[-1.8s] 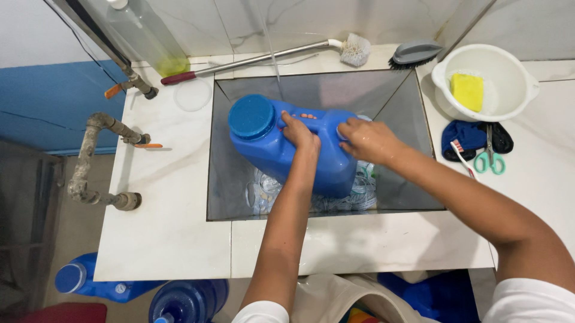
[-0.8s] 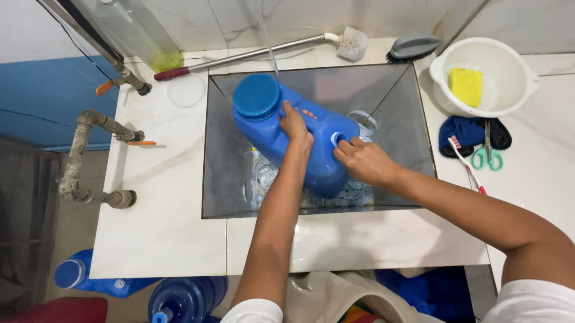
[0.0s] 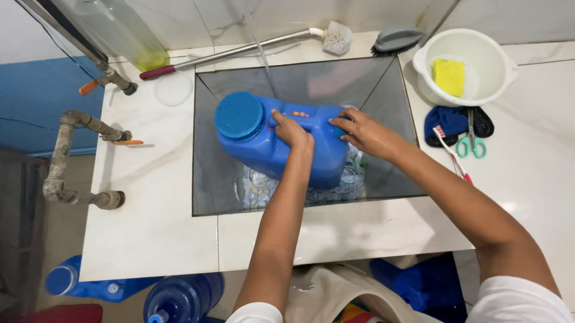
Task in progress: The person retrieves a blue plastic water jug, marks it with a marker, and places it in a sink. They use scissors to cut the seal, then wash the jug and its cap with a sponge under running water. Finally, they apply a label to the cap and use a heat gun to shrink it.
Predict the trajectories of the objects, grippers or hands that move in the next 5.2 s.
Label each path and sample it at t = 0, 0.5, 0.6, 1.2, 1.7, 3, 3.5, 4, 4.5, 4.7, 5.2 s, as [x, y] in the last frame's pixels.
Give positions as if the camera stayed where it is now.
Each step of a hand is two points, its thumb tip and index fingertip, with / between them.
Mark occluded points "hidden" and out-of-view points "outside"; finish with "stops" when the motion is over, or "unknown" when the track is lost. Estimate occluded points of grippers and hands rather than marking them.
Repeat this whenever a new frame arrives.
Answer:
blue plastic water jug: [286, 145] [296, 143] [300, 143] [335, 139] [319, 130] [274, 150] [264, 159] [266, 158] [288, 150] [326, 146] [308, 144]
large blue screw cap: [239, 115] [252, 114] [255, 114] [333, 85] [357, 91] [232, 113] [215, 122] [214, 123] [307, 134] [370, 145] [285, 175]
small blue screw cap: [340, 130] [356, 138] [358, 140] [389, 175] hidden hidden [223, 209] [217, 212] [226, 177] [262, 139] [321, 77]
yellow and green sponge: [448, 77] [448, 77] [448, 77] [439, 74] [373, 60] [254, 161] [283, 157] [306, 153] [329, 104] [347, 110] [347, 78]
left hand: [270, 108]/[289, 112] [288, 113]/[303, 116] [291, 114]/[305, 117] [363, 111]/[369, 121] [335, 116]/[317, 111] [236, 143]/[228, 157] [221, 145]/[214, 161] [218, 149]/[210, 162] [274, 148]/[264, 154] [331, 140]/[315, 145] [310, 119]/[299, 88]
right hand: [343, 141]/[333, 123] [360, 147]/[360, 137] [359, 138]/[371, 144] [420, 74]/[432, 53] [363, 66]/[369, 49] [265, 182]/[256, 173] [292, 151]/[293, 154] [298, 150]/[304, 146] [330, 103]/[321, 101] [360, 106]/[353, 110] [344, 80]/[340, 79]

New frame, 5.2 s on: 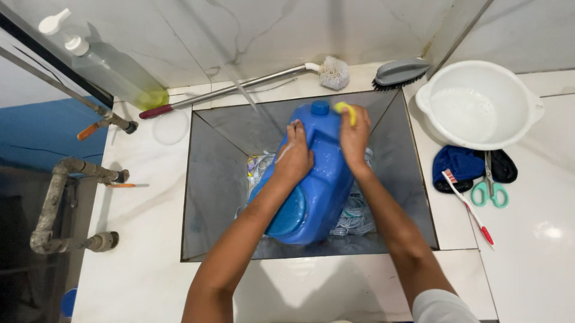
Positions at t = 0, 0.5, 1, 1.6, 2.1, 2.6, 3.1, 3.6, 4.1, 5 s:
blue plastic water jug: [307, 178] [294, 185] [284, 194] [265, 195] [266, 191] [280, 183] [288, 177] [302, 175] [278, 175] [306, 158]
large blue screw cap: [283, 211] [250, 210] [213, 222] [218, 232] [223, 229] [259, 219] [299, 192] [313, 122] [234, 134] [349, 111]
small blue screw cap: [320, 109] [321, 124] [287, 158] [214, 147] [216, 144] [238, 127] [241, 126] [247, 179] [253, 228] [245, 137]
yellow and green sponge: [346, 111] [328, 135] [326, 148] [314, 186] [313, 185] [264, 171] [324, 170] [455, 114] stops
left hand: [310, 152]/[298, 120] [304, 158]/[294, 144] [269, 188]/[260, 173] [214, 165]/[210, 173] [217, 162]/[214, 171] [253, 157]/[239, 143] [269, 148]/[268, 144] [288, 161]/[277, 151] [250, 166]/[244, 175] [300, 129]/[296, 112]
right hand: [344, 112]/[341, 109] [332, 130]/[331, 132] [320, 145]/[318, 154] [305, 185]/[316, 176] [302, 181]/[310, 176] [275, 173]/[260, 167] [338, 179]/[325, 167] [306, 83]/[303, 78] [259, 99]/[258, 105] [261, 86]/[258, 95]

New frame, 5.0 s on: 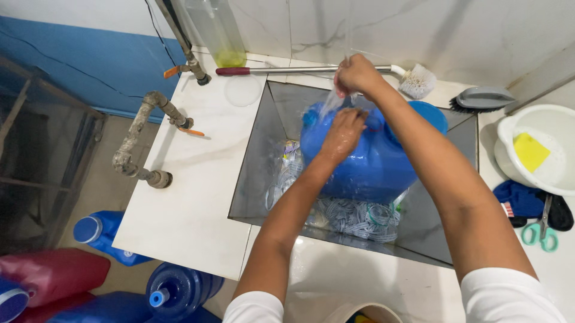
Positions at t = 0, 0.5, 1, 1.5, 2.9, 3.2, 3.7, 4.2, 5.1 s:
blue plastic water jug: [364, 154] [336, 158] [375, 163] [381, 168] [346, 188] [342, 183] [340, 184] [346, 180] [332, 156]
large blue screw cap: [424, 120] [336, 107] [424, 125] [439, 163] [330, 99] [343, 77] [346, 77] [341, 82] [217, 176]
small blue screw cap: [310, 118] [316, 131] [321, 144] [326, 156] [282, 178] [275, 182] [273, 183] [278, 185] hidden
left hand: [367, 125]/[369, 107] [327, 140]/[311, 136] [380, 160]/[379, 146] [396, 164]/[389, 154] [335, 195]/[334, 184] [327, 191]/[325, 181] [325, 190]/[322, 181] [332, 189]/[331, 176] [328, 136]/[314, 135]
right hand: [342, 73]/[336, 82] [328, 71]/[328, 78] [391, 124]/[422, 104] [414, 141]/[423, 136] [330, 96]/[332, 98] [337, 106]/[335, 101] [341, 113]/[339, 109] [334, 92]/[338, 86] [344, 71]/[338, 77]

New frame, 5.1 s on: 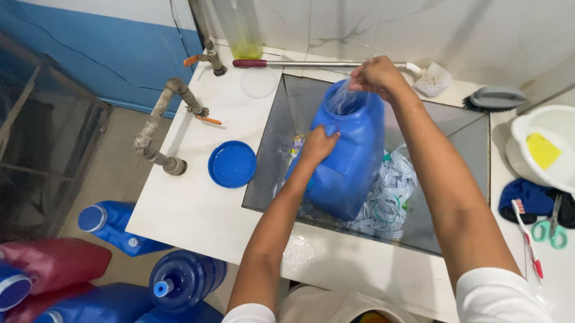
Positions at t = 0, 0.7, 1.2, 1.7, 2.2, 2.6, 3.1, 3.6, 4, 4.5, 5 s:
blue plastic water jug: [343, 151] [348, 149] [344, 155] [345, 152] [347, 156] [326, 120] [283, 82] [266, 58] [313, 84] [413, 114] [392, 114]
small blue screw cap: hidden [283, 135] hidden hidden hidden [299, 144] outside outside outside [463, 7] [548, 91]
left hand: [340, 130]/[326, 130] [341, 126]/[330, 111] [343, 138]/[333, 126] [338, 131]/[323, 126] [347, 119]/[339, 126] [279, 151]/[292, 166] [165, 160]/[205, 155] [152, 149]/[180, 138] [179, 130]/[196, 122] [508, 43]/outside [305, 38]/[289, 22]
right hand: [359, 66]/[353, 73] [356, 66]/[351, 73] [322, 120]/[330, 119] [357, 77]/[353, 84] [346, 135]/[340, 107] [318, 74]/[323, 42] outside outside [402, 15]/[416, 4] [400, 136]/[386, 128] [485, 119]/[488, 110]

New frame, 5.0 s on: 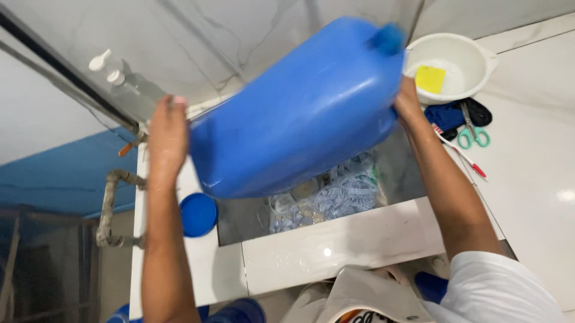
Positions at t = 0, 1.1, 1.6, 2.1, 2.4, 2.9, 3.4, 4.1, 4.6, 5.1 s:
blue plastic water jug: [296, 112] [336, 166] [344, 166] [323, 175] [289, 181] [255, 184] [269, 180] [258, 172] [257, 168] [233, 186]
small blue screw cap: [388, 39] [293, 232] [292, 224] [262, 212] [212, 221] [120, 215] [143, 195] hidden hidden hidden
yellow and green sponge: [430, 79] [430, 79] [430, 79] [430, 79] [430, 79] [430, 79] [430, 79] [426, 58] [324, 110] [415, 57]
left hand: [184, 94]/[172, 88] [355, 214]/[350, 218] [350, 208]/[346, 213] [317, 189]/[307, 184] [266, 200]/[259, 200] [206, 188]/[191, 200] [227, 177]/[219, 196] [181, 195]/[166, 201] [187, 198]/[168, 202] [148, 204]/[139, 210]
right hand: [374, 78]/[376, 69] [343, 192]/[340, 194] [349, 192]/[348, 193] [352, 174]/[355, 172] [377, 103]/[371, 104] [329, 128]/[335, 118] [326, 149]/[331, 149] [420, 57]/[429, 45] [319, 124]/[312, 111] [424, 57]/[422, 58]

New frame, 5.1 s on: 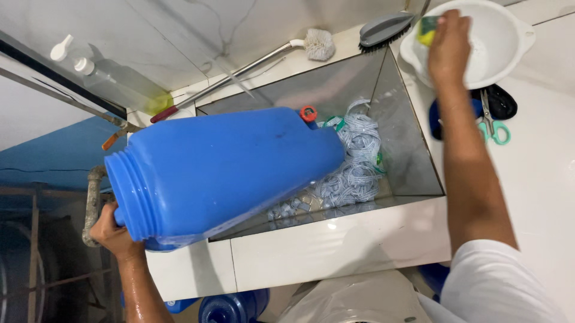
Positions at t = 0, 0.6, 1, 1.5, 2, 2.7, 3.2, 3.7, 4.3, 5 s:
blue plastic water jug: [225, 175] [256, 163] [293, 152] [294, 136] [291, 148] [206, 106] [190, 112] [202, 98] [304, 70] [371, 68]
small blue screw cap: hidden [209, 238] [262, 204] [227, 129] [301, 176] [152, 60] [93, 19] [82, 2] hidden hidden
yellow and green sponge: [428, 30] [443, 53] [443, 53] [443, 53] [443, 53] [443, 53] [443, 53] [443, 53] [443, 53] hidden
orange valve lever: [147, 180] [147, 180] [147, 180] [147, 180] [147, 180] [147, 180] [147, 180] [147, 180] [147, 180] [136, 176]
left hand: [135, 198]/[128, 203] [208, 181]/[198, 176] [260, 152]/[258, 147] [277, 116]/[265, 102] [265, 117]/[274, 123] [203, 188]/[218, 175] [156, 213]/[172, 196] [151, 201]/[168, 186] [100, 107]/[102, 99] [114, 162]/[112, 159]
right hand: [442, 25]/[440, 25] [231, 85]/[236, 87] [242, 82]/[239, 89] [241, 75]/[240, 83] [273, 129]/[250, 112] [136, 6]/outside outside [181, 7]/outside [312, 97]/[309, 86] [323, 121]/[319, 112]

